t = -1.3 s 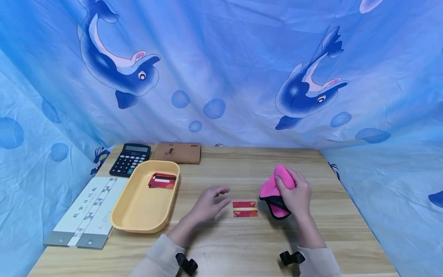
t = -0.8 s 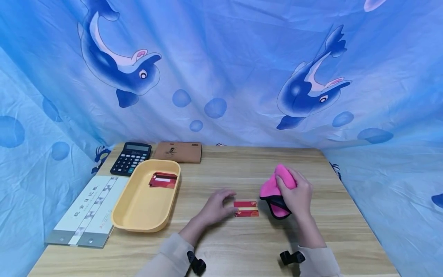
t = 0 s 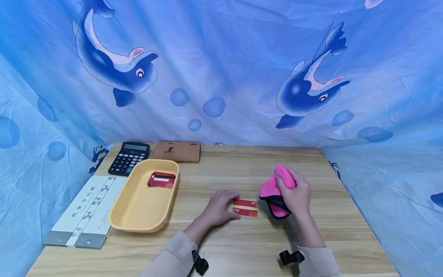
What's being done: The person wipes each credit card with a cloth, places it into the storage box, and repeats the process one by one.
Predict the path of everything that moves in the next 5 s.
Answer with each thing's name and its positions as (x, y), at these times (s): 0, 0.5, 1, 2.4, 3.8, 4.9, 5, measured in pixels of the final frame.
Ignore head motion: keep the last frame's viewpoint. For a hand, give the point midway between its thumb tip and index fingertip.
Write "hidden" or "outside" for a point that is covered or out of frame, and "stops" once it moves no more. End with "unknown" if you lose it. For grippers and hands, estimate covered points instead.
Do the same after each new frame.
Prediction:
red credit card: (245, 208) (242, 209) (233, 197) (236, 172) (229, 164) (246, 162) (245, 164)
pink cloth with black trim: (276, 191) (276, 192) (274, 194) (249, 187) (263, 185) (243, 188) (239, 190)
left hand: (237, 207) (235, 209) (223, 196) (230, 170) (220, 166) (232, 170) (230, 170)
right hand: (279, 173) (278, 174) (273, 176) (244, 168) (265, 167) (233, 170) (230, 172)

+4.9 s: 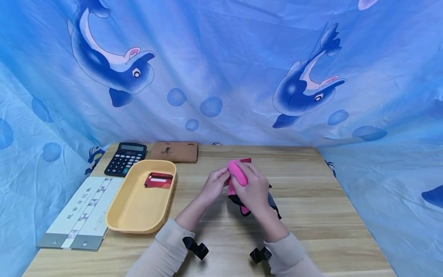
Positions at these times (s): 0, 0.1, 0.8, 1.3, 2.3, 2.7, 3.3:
red credit card: (243, 162) (242, 163) (231, 168) (220, 164) (162, 160) (156, 168) (161, 180)
pink cloth with black trim: (240, 187) (236, 189) (247, 184) (254, 184) (260, 185) stops
left hand: (229, 170) (227, 170) (222, 168) (209, 164) (145, 159) (140, 168) (145, 177)
right hand: (231, 169) (227, 171) (244, 165) (250, 165) (259, 167) (262, 168) (262, 169)

